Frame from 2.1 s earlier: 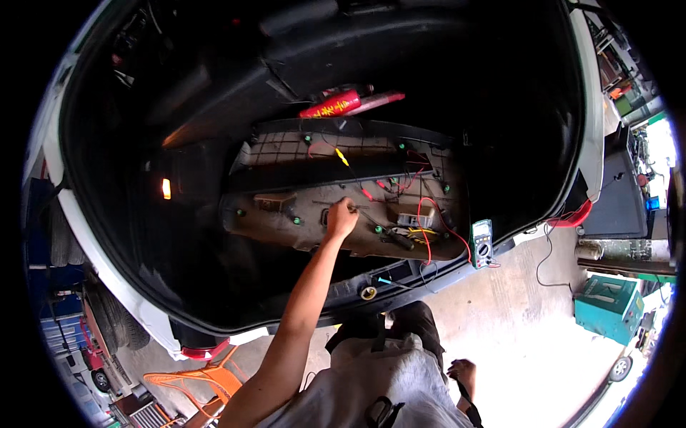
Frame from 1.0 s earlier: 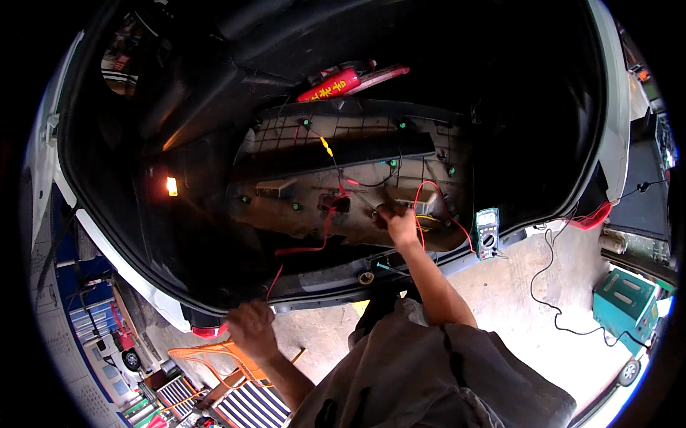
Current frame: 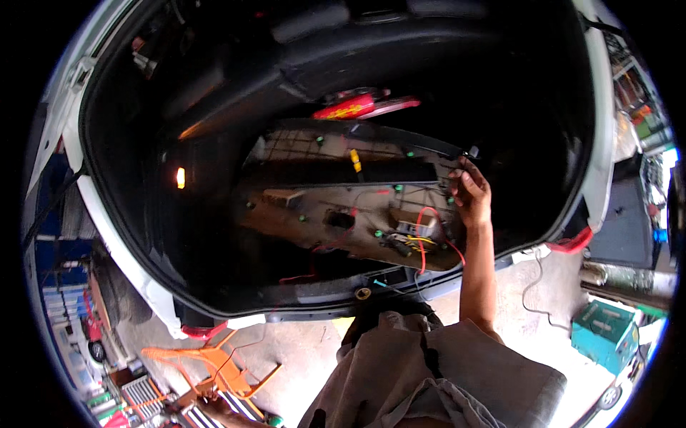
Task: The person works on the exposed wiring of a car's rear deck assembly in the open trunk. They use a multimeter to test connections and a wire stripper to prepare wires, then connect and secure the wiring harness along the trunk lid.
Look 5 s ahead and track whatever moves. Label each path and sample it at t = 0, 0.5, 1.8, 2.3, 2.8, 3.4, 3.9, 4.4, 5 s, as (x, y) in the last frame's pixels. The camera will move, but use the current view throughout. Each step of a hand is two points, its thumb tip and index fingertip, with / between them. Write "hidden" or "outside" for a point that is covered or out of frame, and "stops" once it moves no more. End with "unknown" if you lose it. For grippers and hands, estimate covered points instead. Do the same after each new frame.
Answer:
red and black wiring harness with yellow and red plugs: (362, 195) (363, 245) (344, 275) (346, 271) (350, 266) (353, 261) (348, 256) (337, 252) (332, 250)
left hand: (191, 397)/(200, 395) (303, 301)/(301, 299) (353, 330)/(354, 321) (351, 330)/(350, 325) (356, 331)/(354, 322) (363, 330)/(363, 322) (365, 324)/(362, 320) (363, 322)/(364, 317) (362, 317)/(361, 310)
right hand: (467, 171)/(462, 158) (416, 280)/(419, 248) (364, 331)/(366, 324) (361, 334)/(363, 326) (366, 335)/(366, 329) (373, 331)/(371, 325) (372, 326)/(373, 320) (375, 321)/(376, 313) (376, 309)/(378, 303)

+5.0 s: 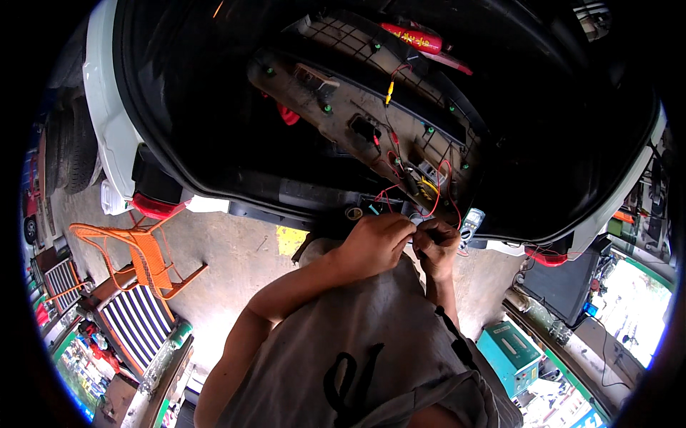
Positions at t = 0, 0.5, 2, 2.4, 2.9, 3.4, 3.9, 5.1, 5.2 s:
red and black wiring harness with yellow and red plugs: (396, 154) (395, 158) (408, 171) (412, 175) (416, 176) (423, 166) (408, 159) (427, 181) (420, 180)
left hand: (407, 240)/(412, 231) (410, 248)/(417, 238) (377, 231)/(363, 189) (389, 243)/(389, 220) (397, 245)/(399, 243) (216, 195)/(222, 188) (277, 247)/(271, 243) (387, 258)/(401, 251) (388, 260)/(402, 253)
right hand: (418, 236)/(417, 230) (421, 240)/(420, 235) (444, 247)/(439, 246) (439, 254)/(434, 252) (411, 250)/(413, 239) (491, 230)/(479, 232) (458, 256)/(454, 260) (384, 373)/(400, 362) (391, 385)/(405, 373)

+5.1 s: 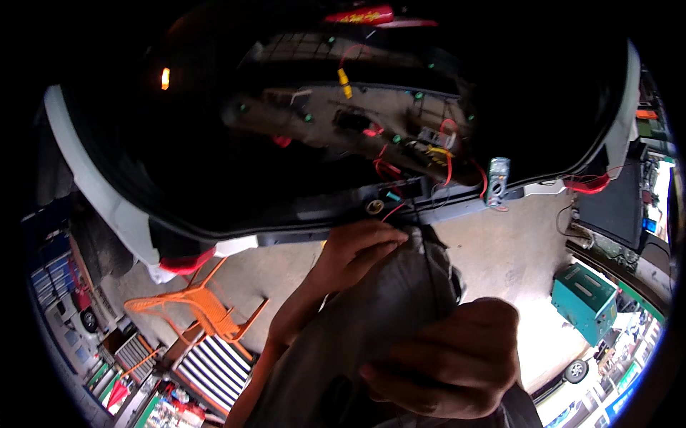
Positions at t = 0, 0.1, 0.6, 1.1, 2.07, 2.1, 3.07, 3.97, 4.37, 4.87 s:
red and black wiring harness with yellow and red plugs: (382, 153) (367, 157) (346, 172) (371, 168) (354, 167) (350, 168) (372, 157) (373, 153) (381, 155) (391, 153)
left hand: (390, 248)/(402, 236) (390, 250)/(401, 238) (402, 260)/(412, 239) (431, 340)/(455, 309) outside outside outside outside outside outside
right hand: (364, 384)/(367, 374) (362, 399)/(367, 388) outside/(420, 412) outside/(471, 408) (451, 418)/(474, 381) (450, 419)/(474, 381) (566, 364)/(536, 377) (526, 378)/(521, 376) (519, 385)/(510, 380) (538, 373)/(515, 372)

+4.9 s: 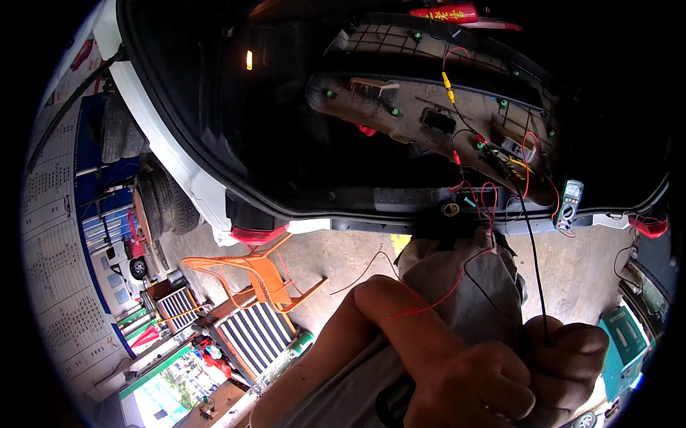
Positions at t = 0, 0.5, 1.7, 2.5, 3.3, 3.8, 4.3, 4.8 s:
red and black wiring harness with yellow and red plugs: (486, 174) (484, 173) (466, 131) (463, 123) (442, 109) (445, 120) (473, 114) (483, 111)
short red wire piece: (453, 50) (453, 50) hidden hidden (423, 51) (347, 72) (439, 26) (397, 24)
left hand: outside outside (410, 204)/(414, 199) (378, 220)/(378, 214) (368, 283)/(361, 277) (380, 142)/(356, 120) (473, 80)/(469, 71) (467, 108)/(459, 100)
right hand: (551, 405)/(534, 400) (550, 387)/(545, 400) (544, 210)/(531, 220) (544, 163)/(544, 158) (438, 32)/(428, 37) (471, 90)/(470, 80) (496, 94)/(495, 85) (495, 118)/(490, 100)

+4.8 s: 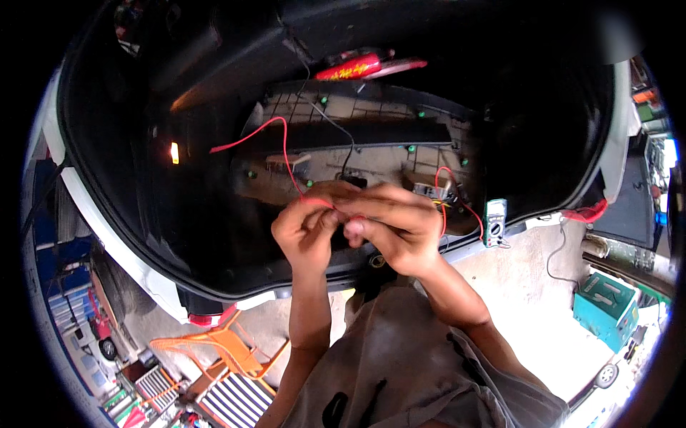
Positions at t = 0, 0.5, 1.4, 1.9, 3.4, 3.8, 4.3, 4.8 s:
red and black wiring harness with yellow and red plugs: (348, 214) (367, 174) (386, 190) (369, 186) (369, 188) (373, 192) (368, 197) (372, 200)
yellow and black handled pliers: (439, 203) (439, 203) (449, 202) (488, 217) (393, 169) (398, 164) (494, 133) (391, 171)
short red wire piece: (281, 128) (284, 221) (348, 128) (325, 105) (330, 117) (334, 108) (261, 143) (322, 128)
left hand: (337, 213)/(332, 204) (371, 220)/(373, 216) (370, 182)/(376, 176) (348, 151)/(354, 153) (365, 156)/(368, 154) (371, 156)/(372, 154) (334, 161)/(337, 161) (364, 161)/(364, 164)
right hand: (356, 222)/(347, 210) (361, 242)/(371, 241) (443, 217)/(444, 214) (497, 224)/(496, 224) (394, 193)/(405, 177) (399, 178)/(411, 168) (481, 131)/(477, 140) (398, 189)/(408, 178)

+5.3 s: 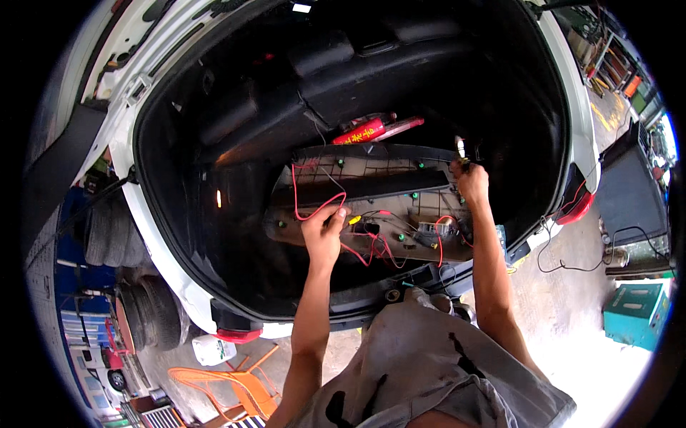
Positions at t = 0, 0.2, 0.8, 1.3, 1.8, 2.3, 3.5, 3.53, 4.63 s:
yellow and black handled pliers: (463, 159) (397, 199) (387, 207) (387, 199) (470, 180) (465, 221) (374, 188) (374, 187) (390, 193)
short red wire piece: (298, 201) (341, 194) (364, 186) (373, 171) (494, 147) hidden hidden hidden hidden
left hand: (345, 208)/(348, 208) (356, 204)/(361, 206) (367, 207)/(372, 211) (370, 195)/(374, 196) (352, 212)/(356, 209) (367, 214)/(371, 214) (352, 202)/(347, 195) (354, 201)/(348, 196) (354, 197)/(355, 197)
right hand: (450, 167)/(455, 175) (402, 206)/(408, 197) (390, 216)/(399, 207) (378, 204)/(396, 206) (464, 178)/(464, 190) (460, 217)/(468, 223) (360, 204)/(364, 198) (361, 203)/(364, 199) (388, 205)/(395, 195)

